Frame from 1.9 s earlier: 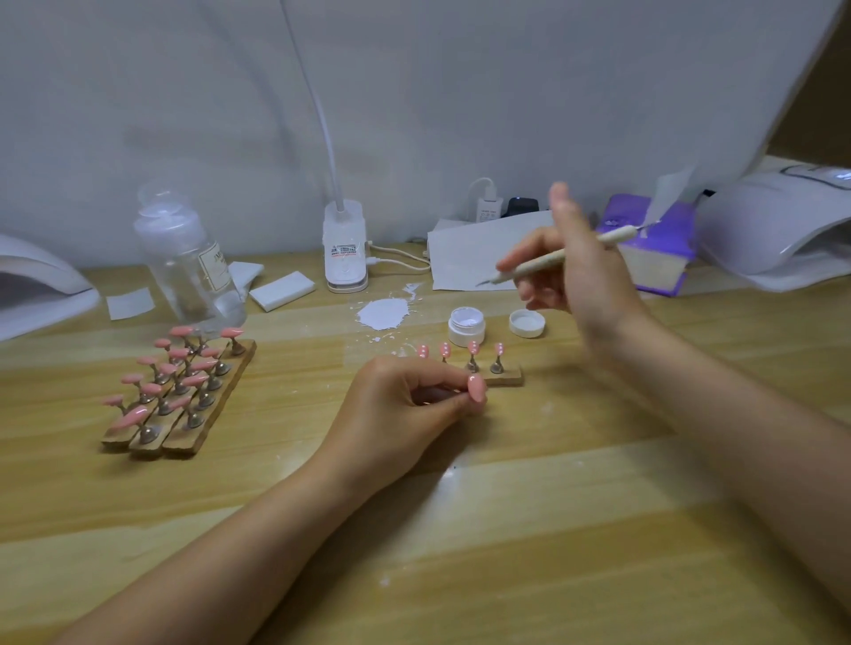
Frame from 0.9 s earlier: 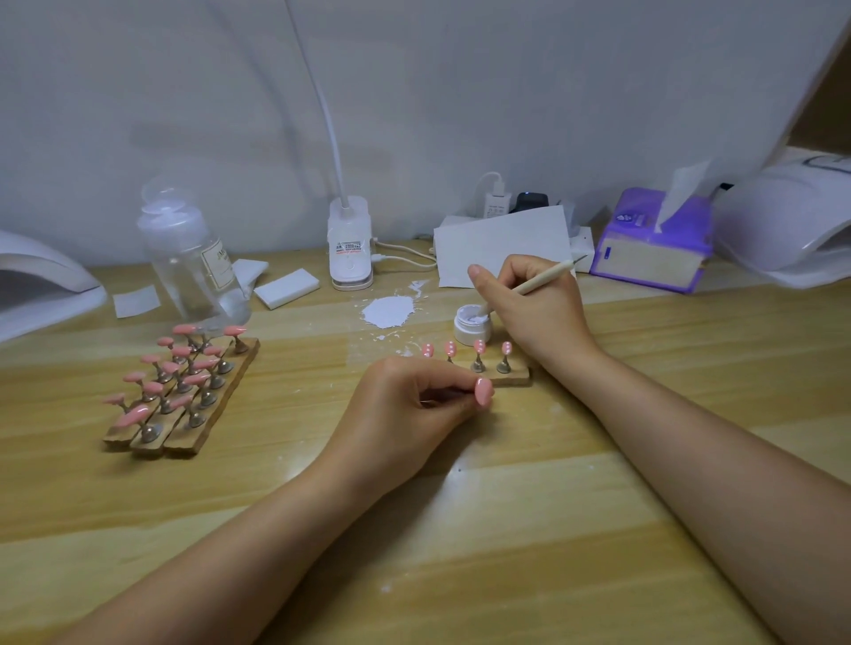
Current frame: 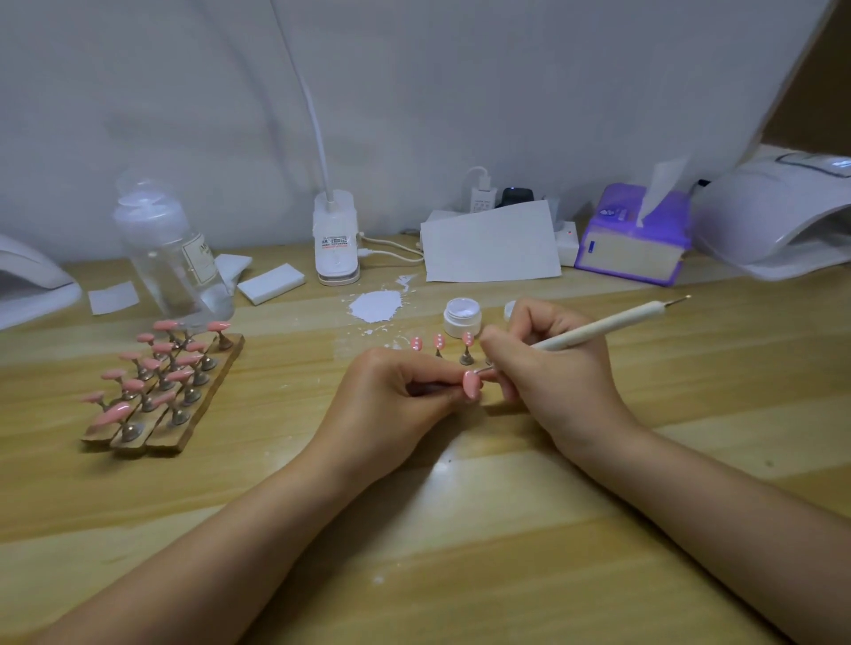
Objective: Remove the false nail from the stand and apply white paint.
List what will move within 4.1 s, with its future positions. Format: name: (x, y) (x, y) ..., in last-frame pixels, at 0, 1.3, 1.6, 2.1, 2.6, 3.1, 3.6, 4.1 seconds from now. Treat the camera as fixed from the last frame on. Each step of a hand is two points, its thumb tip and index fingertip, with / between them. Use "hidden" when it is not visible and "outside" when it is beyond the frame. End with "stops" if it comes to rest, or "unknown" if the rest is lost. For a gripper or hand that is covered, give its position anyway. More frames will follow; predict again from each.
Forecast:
white dotting pen: (582, 334) (578, 331) (577, 331) (578, 331) (578, 332) (578, 331) (608, 336) (561, 238)
right hand: (478, 337)/(522, 360) (466, 341)/(514, 362) (468, 342)/(513, 363) (471, 344)/(515, 364) (470, 343)/(513, 362) (471, 343)/(514, 362) (479, 305)/(524, 346) (466, 226)/(506, 261)

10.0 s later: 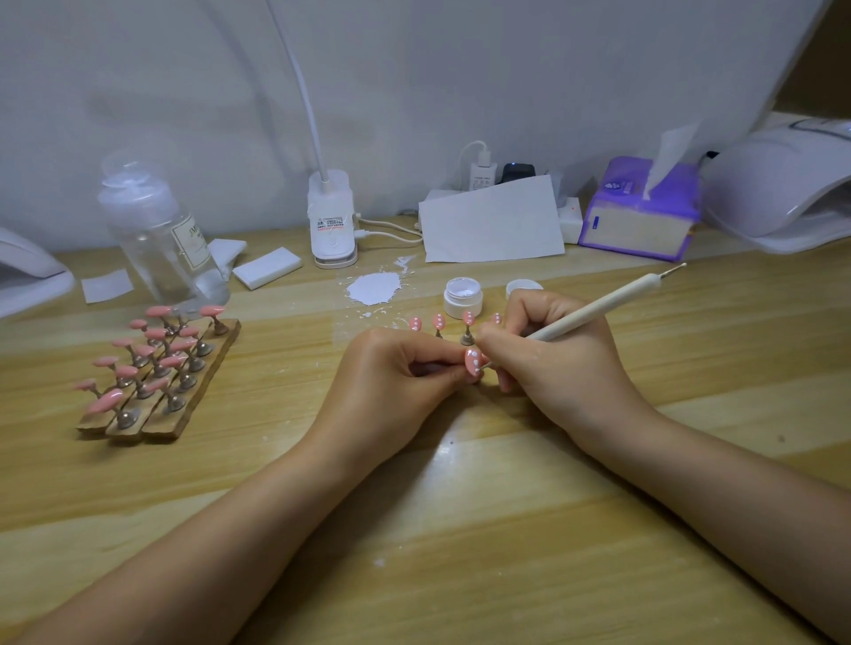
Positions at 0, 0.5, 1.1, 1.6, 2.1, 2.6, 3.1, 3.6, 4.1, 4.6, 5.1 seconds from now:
white dotting pen: (585, 314) (585, 313) (585, 314) (610, 311) (594, 327) (592, 323) (591, 322) (589, 321) (591, 321) (591, 321) (587, 317)
right hand: (469, 333)/(513, 358) (469, 334)/(513, 357) (472, 334)/(515, 357) (514, 260)/(525, 318) (468, 321)/(523, 337) (477, 329)/(526, 339) (472, 332)/(527, 344) (478, 335)/(526, 342) (480, 334)/(526, 342) (482, 334)/(529, 342) (480, 310)/(523, 346)

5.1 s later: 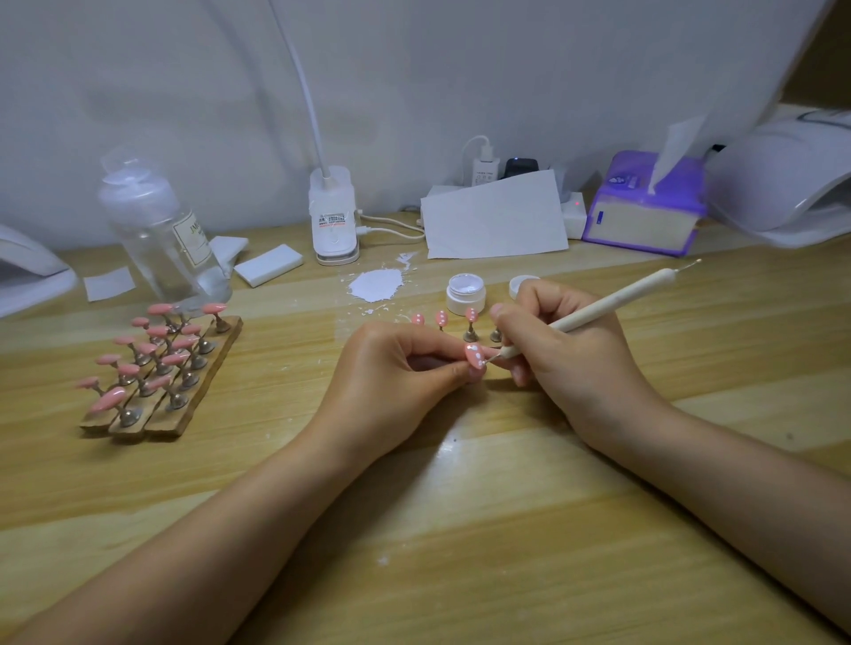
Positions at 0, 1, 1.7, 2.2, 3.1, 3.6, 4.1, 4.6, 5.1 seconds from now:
white dotting pen: (592, 313) (588, 311) (587, 312) (588, 311) (588, 311) (618, 305) (623, 301) (631, 301) (627, 309)
pink false nail on metal peg: (475, 356) (476, 355) (475, 355) (474, 355) (475, 356) (478, 355) (448, 312) (384, 306) (391, 328)
left hand: (479, 368)/(493, 359) (477, 368)/(489, 359) (479, 366)/(488, 358) (480, 368)/(492, 360) (483, 366)/(492, 357) (484, 366)/(495, 366) (461, 312)/(456, 274) (395, 316)/(390, 272) (406, 337)/(402, 294)
right hand: (484, 307)/(527, 343) (485, 314)/(532, 345) (481, 311)/(530, 345) (484, 313)/(531, 344) (485, 313)/(532, 344) (506, 273)/(533, 325) (526, 258)/(540, 316) (534, 254)/(545, 311) (521, 261)/(531, 288)

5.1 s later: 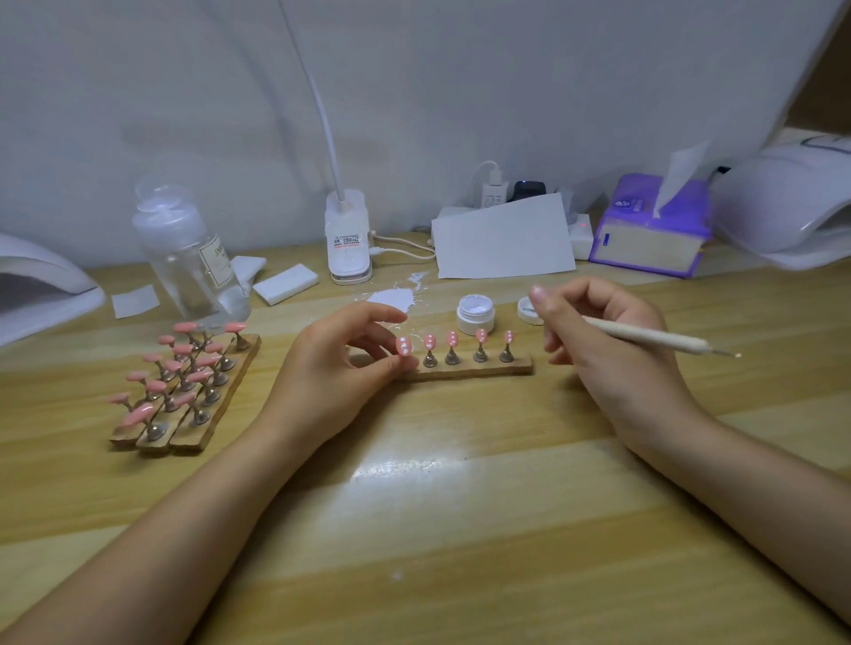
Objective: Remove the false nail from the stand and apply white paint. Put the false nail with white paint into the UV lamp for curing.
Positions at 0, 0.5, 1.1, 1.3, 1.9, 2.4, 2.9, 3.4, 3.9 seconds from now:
white dotting pen: (632, 334) (579, 359) (568, 369) (559, 376) (536, 360) stops
pink false nail on metal peg: (404, 348) (404, 348) (403, 349) (403, 349) (398, 336) (454, 284) (772, 140) outside hidden
wooden nail stand strip: (463, 368) (463, 368) (463, 368) (462, 367) (463, 349) (537, 297) (817, 190) outside (845, 248)
left hand: (418, 357)/(415, 317) (420, 368)/(417, 315) (418, 365)/(421, 319) (424, 374)/(426, 320) (418, 358)/(415, 314) (503, 298)/(479, 239) (722, 187)/(703, 156) (751, 264)/(787, 242) (766, 262)/(801, 246)
right hand: (529, 286)/(539, 312) (551, 348)/(518, 327) (552, 345)/(511, 329) (554, 343)/(502, 326) (524, 346)/(503, 321) (584, 325)/(580, 292) outside outside (838, 237)/(844, 248)

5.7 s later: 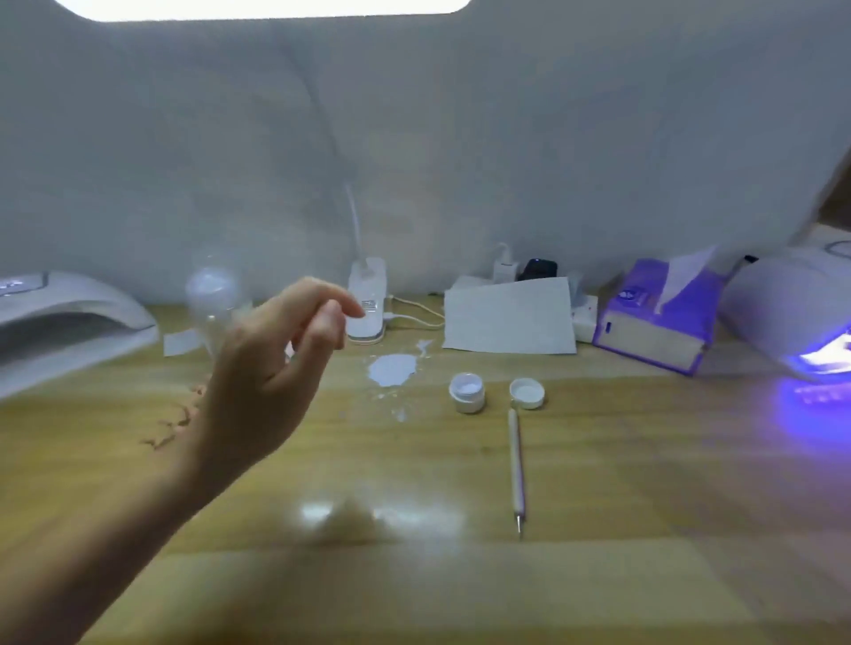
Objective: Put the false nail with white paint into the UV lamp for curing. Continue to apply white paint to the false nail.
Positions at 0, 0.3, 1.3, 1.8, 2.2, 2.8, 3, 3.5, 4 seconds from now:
white dotting pen: (516, 461) (516, 461) (516, 461) (516, 461) (516, 461) (516, 461) (510, 464) (582, 322) (509, 333)
wooden nail stand strip: (221, 443) (221, 443) (201, 477) (227, 482) (406, 474) (436, 468) (434, 468) (456, 454) (479, 439)

